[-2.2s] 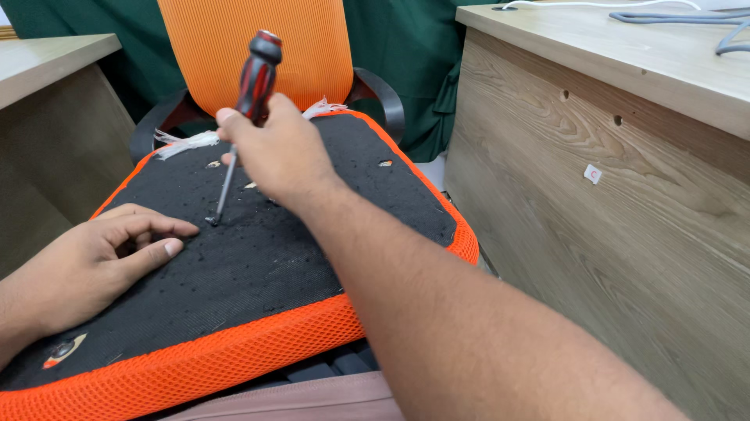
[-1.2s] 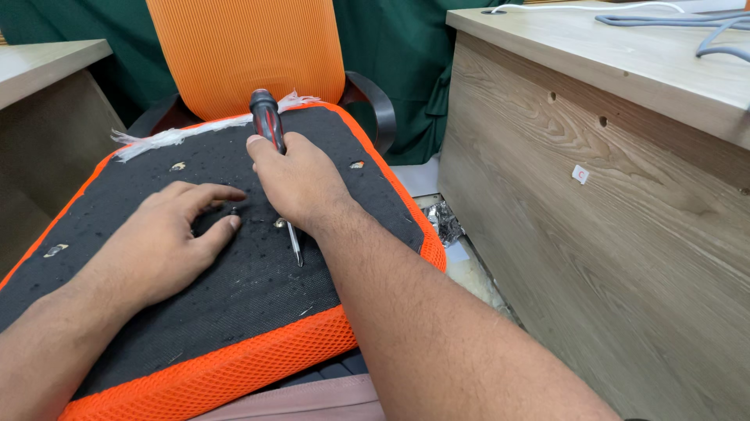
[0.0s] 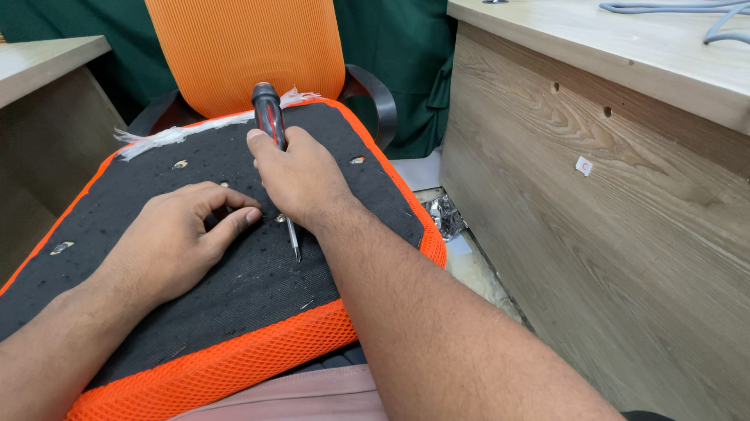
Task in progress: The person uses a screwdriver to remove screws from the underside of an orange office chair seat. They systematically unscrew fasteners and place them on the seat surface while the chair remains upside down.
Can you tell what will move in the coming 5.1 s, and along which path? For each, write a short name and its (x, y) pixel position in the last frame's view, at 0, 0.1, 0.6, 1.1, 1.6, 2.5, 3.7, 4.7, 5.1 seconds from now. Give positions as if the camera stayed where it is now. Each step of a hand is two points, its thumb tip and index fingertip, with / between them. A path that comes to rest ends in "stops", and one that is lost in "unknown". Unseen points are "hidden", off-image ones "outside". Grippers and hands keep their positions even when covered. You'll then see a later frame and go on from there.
red and black screwdriver: (277, 152) (276, 153) (277, 150) (285, 108) (273, 116) (262, 117) (241, 119) (248, 114) (237, 115)
left hand: (260, 215)/(252, 216) (260, 216)/(251, 214) (263, 226)/(252, 223) (263, 222)/(256, 216) (270, 242)/(264, 235) (282, 220)/(267, 228) (278, 219)/(271, 230) (258, 217)/(249, 229) (257, 219)/(248, 230)
right hand: (255, 134)/(266, 163) (256, 136)/(267, 165) (256, 131)/(268, 155) (255, 108)/(276, 100) (253, 152)/(268, 138) (245, 144)/(254, 141) (240, 171)/(256, 157) (249, 186)/(249, 171) (244, 181)/(240, 173)

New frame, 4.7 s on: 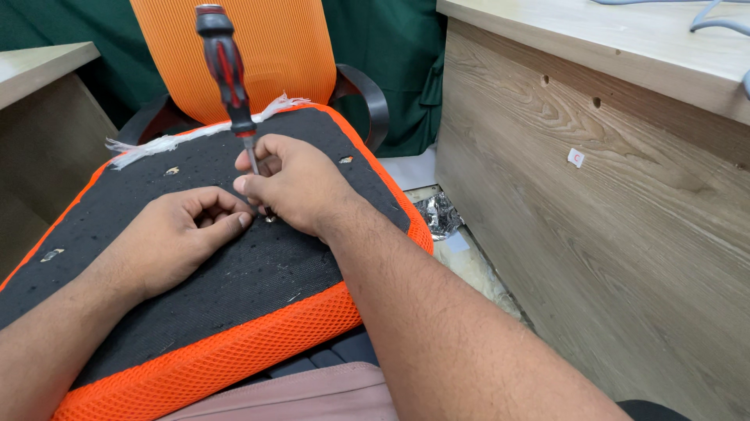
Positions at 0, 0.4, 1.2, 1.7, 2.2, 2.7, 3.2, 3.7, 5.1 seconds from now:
red and black screwdriver: (239, 111) (228, 113) (215, 117) (223, 116) (199, 124) (244, 105) (225, 173) (230, 186) (226, 201)
left hand: (252, 214)/(244, 228) (252, 217)/(243, 229) (256, 217)/(244, 230) (253, 217)/(241, 230) (254, 217)/(242, 225) (256, 223)/(253, 225) (255, 231)/(267, 214) (246, 243)/(264, 214) (226, 220)/(217, 197)
right hand: (243, 184)/(243, 169) (237, 178)/(233, 171) (245, 177)/(235, 168) (241, 180)/(239, 172) (238, 193)/(244, 182) (266, 158)/(257, 160) (273, 177)/(273, 178) (263, 202)/(275, 181) (253, 205)/(268, 201)

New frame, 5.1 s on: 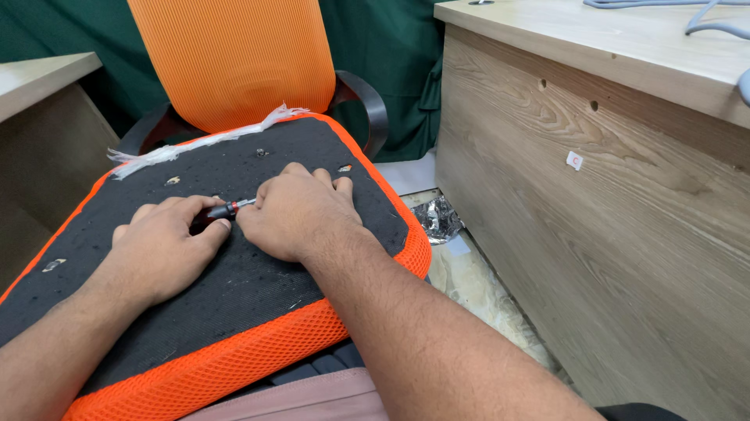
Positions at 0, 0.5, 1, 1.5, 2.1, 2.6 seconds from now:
right hand: (251, 215)/(266, 210) (254, 215)/(265, 207) (258, 213)/(282, 204) (247, 237)/(258, 236) (260, 234)/(265, 227) (257, 226)/(267, 219)

